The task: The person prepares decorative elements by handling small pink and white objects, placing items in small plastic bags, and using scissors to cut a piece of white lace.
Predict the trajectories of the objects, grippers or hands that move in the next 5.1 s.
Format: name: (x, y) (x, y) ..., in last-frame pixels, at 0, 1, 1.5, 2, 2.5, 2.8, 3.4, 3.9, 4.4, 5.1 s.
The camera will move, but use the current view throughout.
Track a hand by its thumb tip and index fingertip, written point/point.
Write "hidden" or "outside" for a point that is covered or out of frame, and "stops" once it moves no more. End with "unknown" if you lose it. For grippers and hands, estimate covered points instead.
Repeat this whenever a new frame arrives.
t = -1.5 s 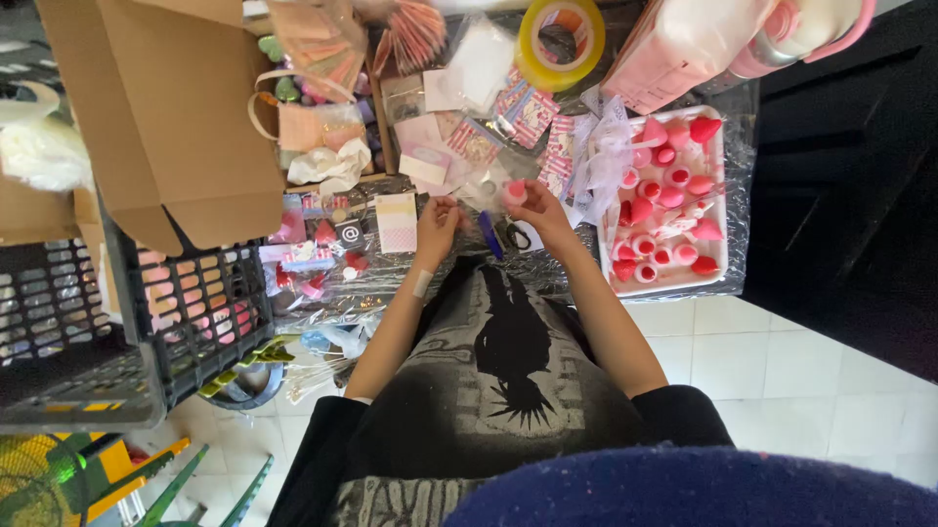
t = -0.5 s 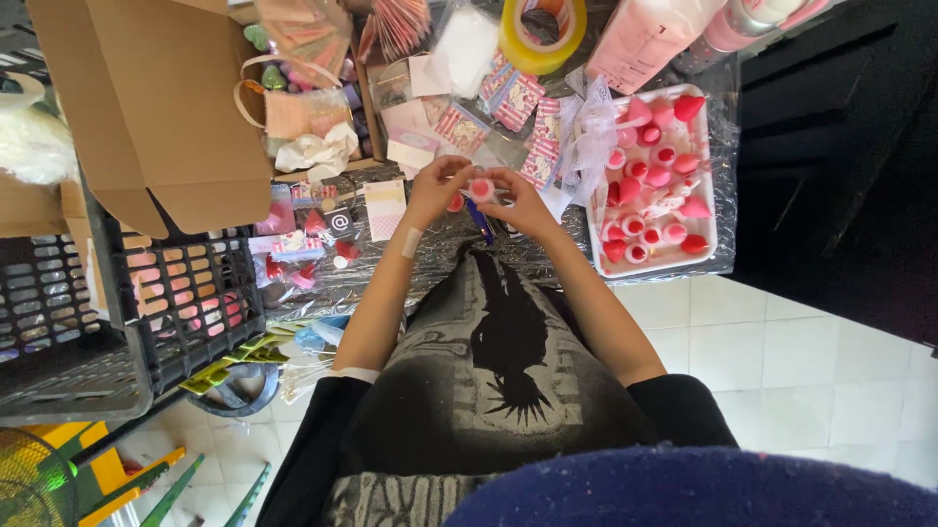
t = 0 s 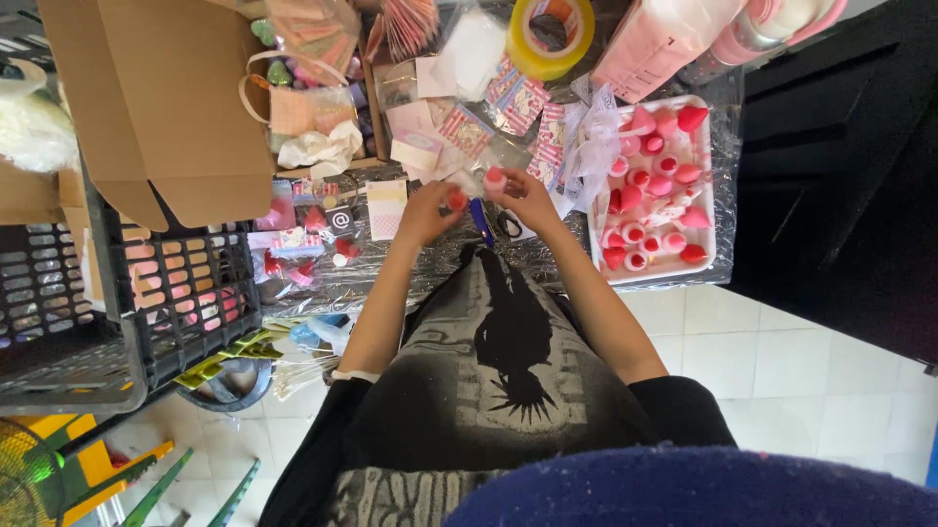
red strawberry-shaped container: (456, 199) (465, 200) (442, 191) (459, 183) (464, 193) (457, 204) (462, 184) (465, 164) (459, 197) (462, 218)
small clear plastic bag: (469, 184) (466, 192) (456, 181) (477, 182) (472, 186) (447, 199) (437, 199) (443, 203) (443, 204) (449, 219)
left hand: (458, 216)/(457, 189) (466, 220)/(463, 192) (447, 208)/(439, 186) (461, 201)/(455, 178) (464, 209)/(461, 183) (458, 226)/(449, 200) (429, 206)/(423, 201) (432, 213)/(429, 203) (433, 216)/(431, 203) (442, 226)/(441, 220)
right hand: (493, 197)/(496, 172) (496, 182)/(485, 176) (599, 170)/(626, 146) (599, 183)/(630, 163) (485, 196)/(492, 180) (456, 218)/(457, 189) (462, 196)/(463, 171) (469, 170)/(464, 163) (468, 207)/(454, 192) (468, 226)/(456, 214)

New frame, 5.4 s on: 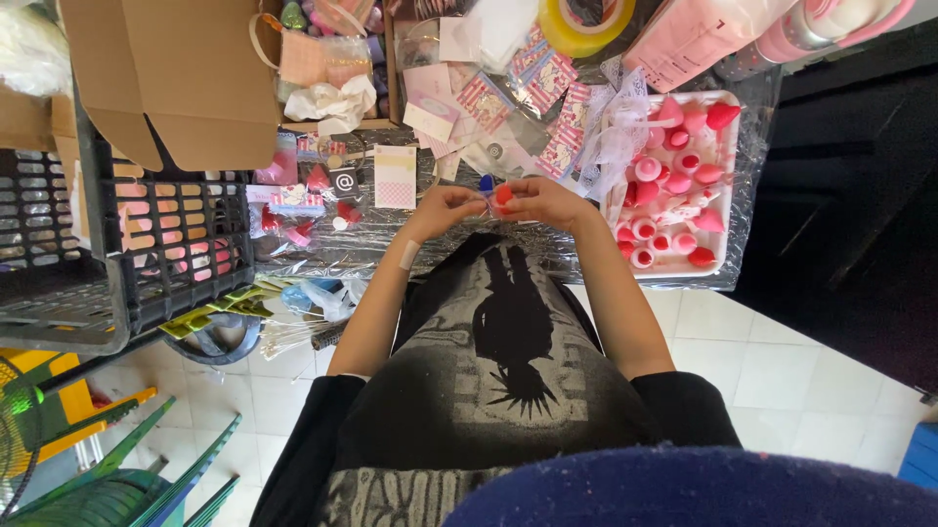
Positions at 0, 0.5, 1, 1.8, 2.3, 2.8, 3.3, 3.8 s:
red strawberry-shaped container: (503, 195) (500, 193) (488, 182) (489, 188) (484, 189) (461, 196) stops
small clear plastic bag: (488, 201) (486, 197) (481, 192) (480, 192) (476, 194) (463, 194) (471, 194) (471, 193)
left hand: (482, 209)/(485, 204) (481, 202)/(484, 201) (483, 205)/(483, 185) (483, 203)/(479, 177) (489, 212)/(470, 170) (480, 211)/(466, 180) (482, 216)/(477, 175) (485, 214)/(475, 170)
right hand: (506, 205)/(492, 197) (500, 207)/(491, 194) (493, 185)/(485, 179) (496, 184)/(497, 179) (489, 187)/(494, 188) (474, 199)/(475, 196) (483, 197)/(484, 188) (485, 187)/(483, 179)

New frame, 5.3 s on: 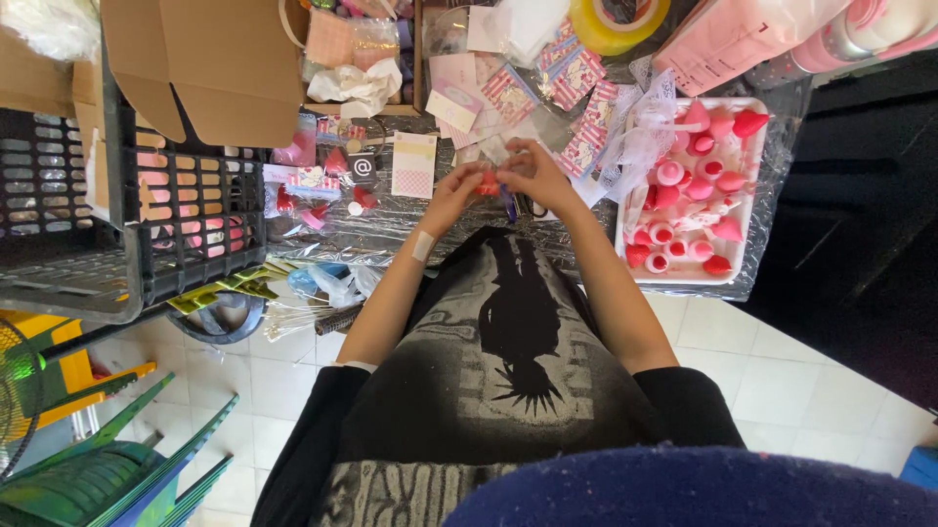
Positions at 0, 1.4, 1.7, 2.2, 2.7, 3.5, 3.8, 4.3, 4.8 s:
red strawberry-shaped container: (488, 183) (491, 203) stops
small clear plastic bag: (490, 171) (493, 196) stops
plain pale pink card: (453, 72) (453, 72) (453, 72) (453, 72) (481, 61) (413, 23) (384, 18) (454, 66) (454, 77)
pink card with printed grid: hidden hidden hidden (480, 105) (502, 104) (454, 68) (448, 56) (489, 89) (483, 95)
small pink and cream card: (453, 107) (453, 107) (453, 107) (491, 92) (528, 78) (532, 90) (534, 97) (532, 107) (530, 116)
large white card with dark edge: hidden hidden hidden hidden hidden hidden hidden (559, 83) (547, 145)
left hand: (480, 175)/(489, 167) (464, 201)/(459, 199) (455, 147)/(446, 130) (470, 121)/(471, 98) (475, 100)/(453, 75) (426, 85)/(400, 47) (412, 82)/(377, 46) (459, 112)/(443, 91) (469, 127)/(447, 98)
right hand: (500, 175)/(507, 146) (511, 194)/(516, 192) (539, 162)/(542, 154) (489, 104)/(486, 71) (523, 88)/(534, 53) (529, 102)/(524, 78) (523, 96)/(523, 83) (582, 105)/(584, 97) (577, 146)/(575, 136)

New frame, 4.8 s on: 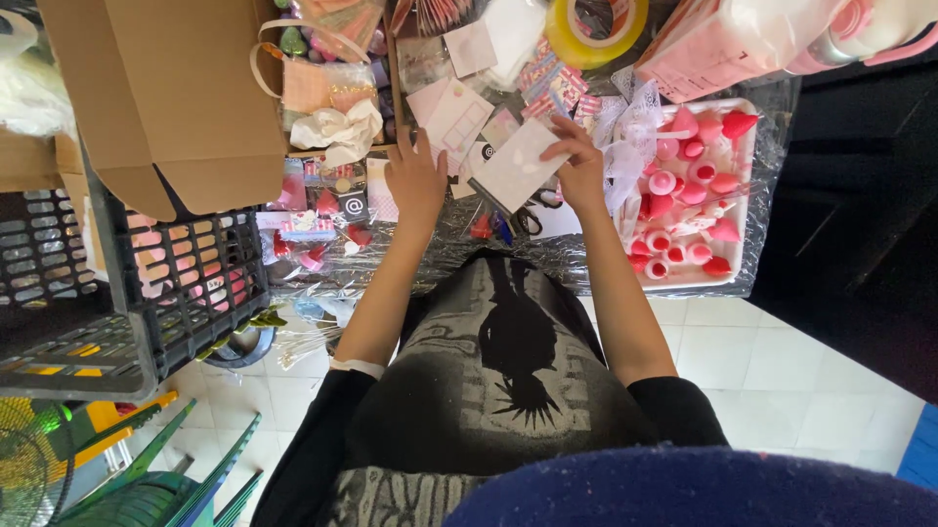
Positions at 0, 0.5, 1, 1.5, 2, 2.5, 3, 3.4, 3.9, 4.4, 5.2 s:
red strawberry-shaped container: (481, 225) (481, 225) (481, 225) (472, 218) (479, 211) (486, 203) (486, 200) (481, 199) (469, 223) stops
small clear plastic bag: (482, 220) (482, 220) (484, 213) (475, 202) (479, 195) (486, 186) (485, 183) (481, 182) (471, 212) (464, 210) (464, 210)
pink card with printed grid: (459, 117) (459, 117) (459, 117) (459, 117) (459, 117) (459, 117) (459, 117) (459, 117) (459, 117) (436, 114) (389, 167)
large white card with dark edge: (519, 164) (447, 167) (449, 194) (469, 200) (466, 197) (469, 192) (469, 195) (465, 194) (401, 199) (398, 160) (407, 181)
left hand: (441, 155)/(415, 130) (444, 182)/(431, 169) (441, 209)/(437, 199) (455, 223)/(460, 212) (452, 202)/(451, 190) (464, 198)/(466, 188) (457, 195)/(462, 187) (453, 194)/(461, 189) (394, 197)/(380, 184) (416, 184)/(408, 165) (371, 175)/(361, 170)
right hand: (549, 162)/(544, 153) (530, 163)/(532, 148) (498, 208)/(500, 198) (479, 193)/(482, 192) (486, 186)/(486, 184) (494, 180)/(499, 176) (494, 177)/(500, 173) (493, 177)/(498, 174) (471, 200)/(474, 197) (441, 116)/(437, 66) (430, 111)/(427, 86)

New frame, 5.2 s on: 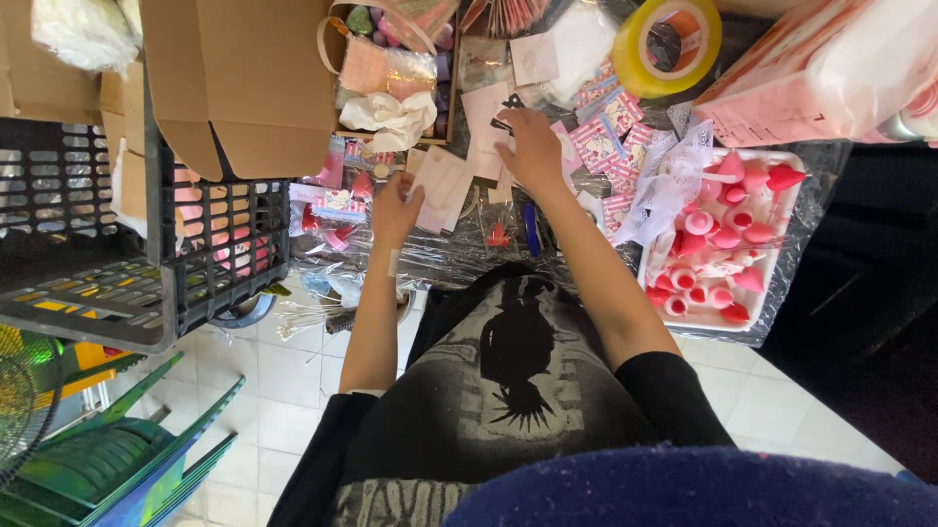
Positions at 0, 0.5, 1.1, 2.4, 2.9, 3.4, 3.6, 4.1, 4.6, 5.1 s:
pink card with printed grid: (441, 179) (449, 179) (438, 173) (443, 199) stops
black polka-dot header card: (511, 104) (503, 107) (514, 112) (520, 189) (520, 189) (520, 189) (520, 189) (520, 189) (520, 189) (509, 198)
pink header card with black stripe: (501, 129) (501, 131) (510, 133) (541, 165) (520, 203) (516, 219) (508, 222) (506, 224) (505, 221) (530, 185)
left hand: (426, 186)/(416, 179) (450, 187)/(441, 166) (425, 192)/(410, 189) (482, 184)/(478, 148) (499, 205)/(501, 197) (488, 234)/(478, 216) (489, 231)/(481, 211) (489, 230)/(477, 211) (489, 232)/(476, 215) (495, 240)/(484, 224)
right hand: (499, 138)/(503, 115) (512, 126)/(517, 117) (523, 138)/(527, 108) (544, 178)/(547, 176) (541, 198)/(537, 197) (538, 222)/(539, 219) (527, 223)/(528, 223) (522, 224)/(527, 225) (522, 222)/(526, 223) (553, 188)/(553, 187)

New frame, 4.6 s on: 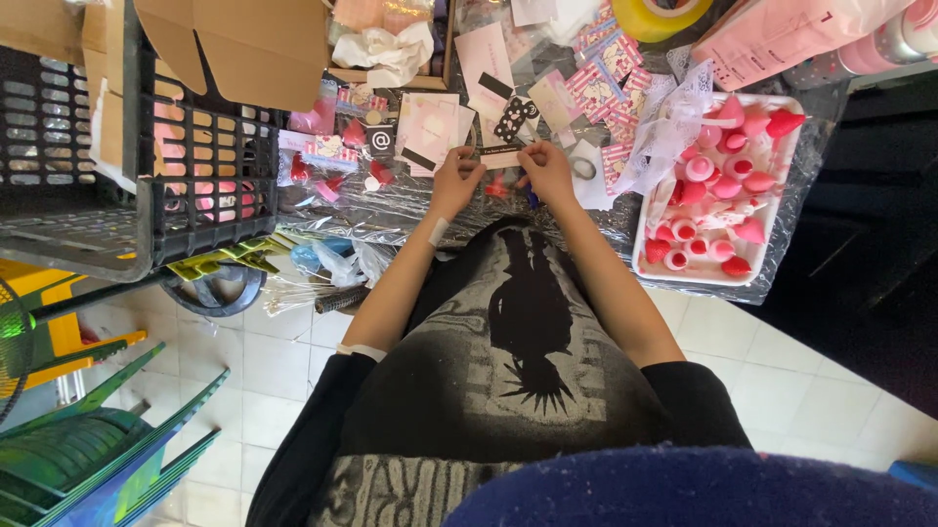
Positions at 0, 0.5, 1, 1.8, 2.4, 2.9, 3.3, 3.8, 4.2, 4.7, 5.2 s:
red strawberry-shaped container: (497, 186) (497, 186) (497, 186) (497, 186) (497, 186) (497, 186) (510, 193) (489, 174) (489, 162) (509, 169) (516, 163)
small clear plastic bag: (497, 180) (497, 180) (497, 180) (497, 180) (497, 180) (497, 180) (509, 185) (495, 160) (493, 150) (510, 158) (515, 153)
black polka-dot header card: (514, 119) (505, 128) (513, 107) (527, 68) (480, 94) (525, 141) (522, 154) (536, 144) (519, 140) (514, 133) (518, 132)
pink header card with black stripe: (500, 155) (526, 112) (518, 140) (575, 124) (514, 90) (507, 104) stops
left hand: (483, 166)/(469, 149) (489, 173)/(478, 157) (493, 167)/(488, 164) (521, 86)/(520, 75) (472, 111)/(471, 113) (490, 157)/(482, 151) (506, 187)/(502, 177) (487, 157)/(490, 153) (481, 139)/(485, 141) (492, 143)/(496, 153) (491, 130)/(499, 137)
right hand: (518, 154)/(523, 156) (551, 114)/(552, 115) (538, 147)/(543, 144) (586, 129)/(592, 126) (524, 88)/(530, 76) (534, 147)/(541, 137) (534, 159)/(538, 150) (535, 160)/(552, 134) (539, 137)/(532, 134) stops

